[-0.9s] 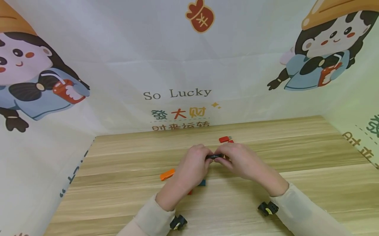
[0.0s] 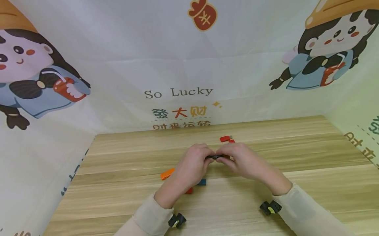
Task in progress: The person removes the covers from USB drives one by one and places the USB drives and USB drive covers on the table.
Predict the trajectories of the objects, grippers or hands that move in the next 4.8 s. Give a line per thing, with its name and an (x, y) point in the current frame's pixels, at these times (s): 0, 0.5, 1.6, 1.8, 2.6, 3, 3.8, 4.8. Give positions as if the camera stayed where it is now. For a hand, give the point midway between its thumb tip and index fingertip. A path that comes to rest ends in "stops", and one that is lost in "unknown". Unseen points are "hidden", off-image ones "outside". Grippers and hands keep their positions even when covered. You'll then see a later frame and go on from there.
black USB drive: (210, 157) (210, 157) (209, 157) (210, 156) (208, 157) (207, 156) (205, 154) (201, 146)
black USB drive cover: (220, 156) (220, 156) (220, 157) (220, 157) (220, 157) (222, 155) (221, 155) (227, 158)
left hand: (209, 155) (208, 155) (207, 155) (207, 155) (206, 155) (204, 154) (201, 154) (197, 145)
right hand: (209, 157) (209, 157) (209, 157) (209, 157) (209, 157) (211, 156) (212, 156) (219, 158)

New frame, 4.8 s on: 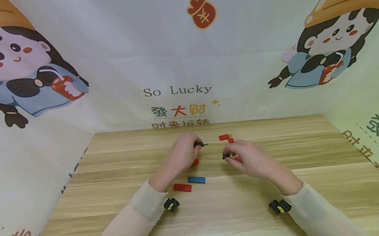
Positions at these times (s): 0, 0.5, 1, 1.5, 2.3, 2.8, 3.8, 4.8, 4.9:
black USB drive cover: (226, 156) (230, 160) (233, 163) (233, 165) (233, 166) (233, 167) (226, 152) (213, 143) (213, 143)
left hand: (196, 144) (196, 140) (198, 138) (200, 137) (199, 138) (199, 136) (196, 135) (187, 150) (187, 151)
right hand: (218, 156) (222, 159) (224, 161) (224, 163) (225, 164) (224, 164) (219, 151) (208, 142) (207, 141)

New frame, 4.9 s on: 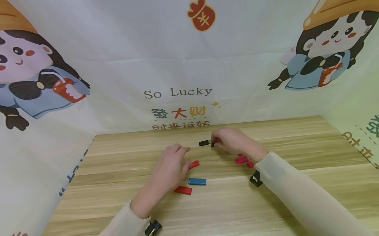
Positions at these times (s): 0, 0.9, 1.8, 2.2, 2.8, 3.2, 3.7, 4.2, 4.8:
left hand: (187, 153) (183, 159) (183, 156) (184, 153) (186, 151) (188, 153) (188, 161) stops
right hand: (207, 143) (205, 144) (207, 141) (209, 140) (215, 144) (218, 149) (220, 153) (219, 154) unknown

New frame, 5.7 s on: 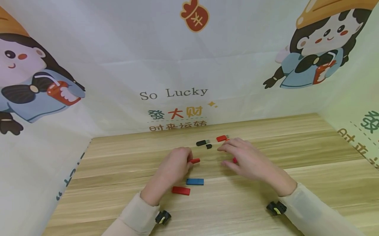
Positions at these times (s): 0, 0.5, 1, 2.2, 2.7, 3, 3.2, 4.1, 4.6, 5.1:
red USB drive: (193, 161) (198, 160) (203, 161) (204, 162) (205, 164) stops
red USB drive cover: (198, 160) (203, 159) (209, 160) (212, 161) stops
left hand: (188, 160) (192, 159) (197, 158) (202, 160) (202, 161) stops
right hand: (213, 153) (209, 154) (204, 156) (203, 161) stops

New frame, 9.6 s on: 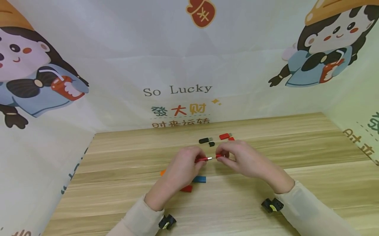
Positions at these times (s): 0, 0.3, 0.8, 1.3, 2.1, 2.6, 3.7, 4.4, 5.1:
red USB drive: (204, 159) (203, 156) (204, 152) (206, 148) (211, 150) stops
red USB drive cover: (219, 156) (222, 155) (229, 155) (232, 156) (235, 160) (235, 161) (232, 159) (225, 154) (219, 153)
left hand: (200, 158) (200, 156) (199, 150) (200, 146) (204, 146) (205, 146) (204, 146) (201, 142) (194, 146)
right hand: (211, 156) (213, 155) (220, 154) (222, 155) (226, 158) (226, 160) (223, 157) (217, 153) (213, 151)

